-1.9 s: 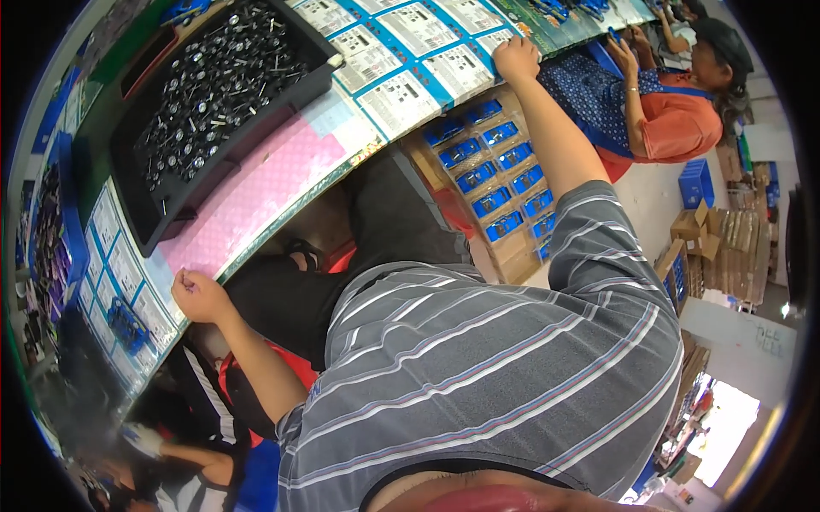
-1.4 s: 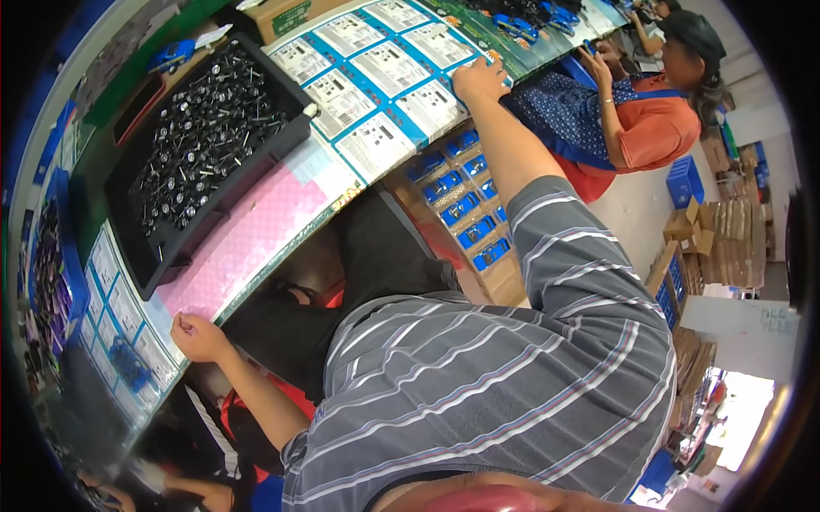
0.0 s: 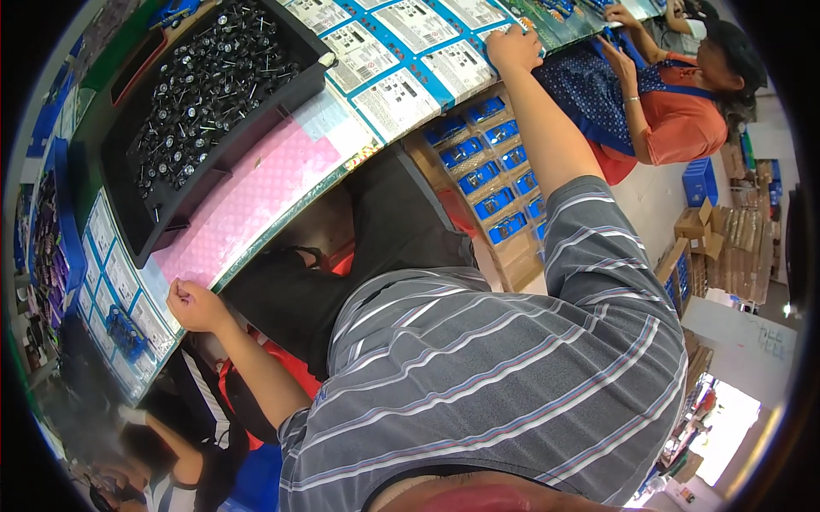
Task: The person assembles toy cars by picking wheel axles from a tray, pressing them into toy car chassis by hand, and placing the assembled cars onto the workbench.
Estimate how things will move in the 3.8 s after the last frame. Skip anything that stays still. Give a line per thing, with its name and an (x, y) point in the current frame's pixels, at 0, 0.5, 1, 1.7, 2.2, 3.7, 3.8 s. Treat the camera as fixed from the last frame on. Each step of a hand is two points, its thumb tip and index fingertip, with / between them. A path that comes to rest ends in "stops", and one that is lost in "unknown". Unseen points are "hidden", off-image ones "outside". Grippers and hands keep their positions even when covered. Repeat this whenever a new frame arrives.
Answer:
blue toy car chassis: hidden hidden hidden hidden outside (266, 223) (263, 227)
left hand: (182, 282)/(178, 279) (183, 282)/(178, 279) (184, 283)/(178, 280) (183, 285)/(178, 284) (195, 276)/(191, 273) (283, 214)/(287, 199) (280, 218)/(283, 204)
right hand: (503, 33)/(519, 27) (503, 32)/(518, 26) (503, 33)/(517, 27) (495, 38)/(506, 22) (500, 13)/outside (317, 61)/(302, 63) (304, 63)/(285, 65)

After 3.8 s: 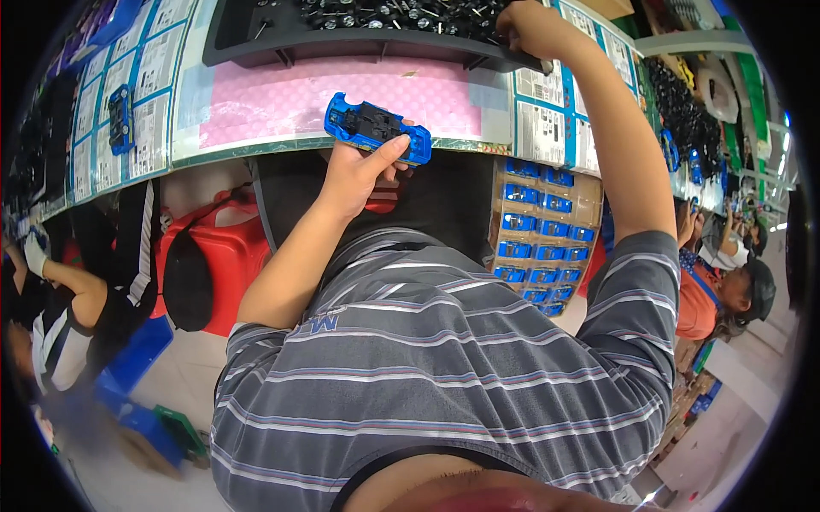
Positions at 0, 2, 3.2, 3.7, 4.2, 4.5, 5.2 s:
blue toy car chassis: (377, 128) (359, 142) (307, 157) (157, 183) (85, 165) (104, 147) (103, 152)
blue toy car chassis: hidden hidden (637, 141) (637, 141) (637, 141) (645, 139) (436, 136)
axle with black wheels: hidden (402, 142) hidden (206, 167) hidden hidden hidden
axle with black wheels: hidden (424, 48) (302, 146) (156, 164) hidden hidden hidden
left hand: (406, 136)/(410, 125) (389, 151)/(394, 146) (345, 170)/(336, 129) (175, 170)/(169, 155) (79, 164)/(85, 160) (93, 152)/(80, 159) (446, 165)/(432, 115)
right hand: (515, 39)/(498, 23) (444, 31)/(452, 31) (313, 171)/(301, 108) (527, 93)/(532, 88) (609, 134)/(623, 129) (644, 154)/(655, 125) (493, 28)/(497, 14)

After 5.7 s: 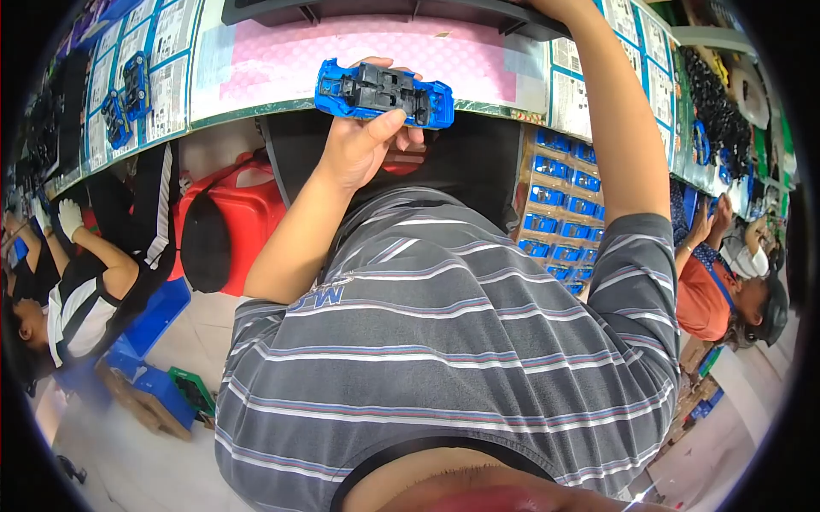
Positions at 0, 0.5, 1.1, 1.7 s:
blue toy car chassis: (384, 95) (394, 97) (390, 97) (407, 124)
left hand: (403, 116)/(389, 59) (408, 122)/(400, 59) (412, 109)/(405, 70) (427, 127)/(417, 89)
right hand: outside outside (499, 86)/(497, 55) (450, 141)/(455, 92)

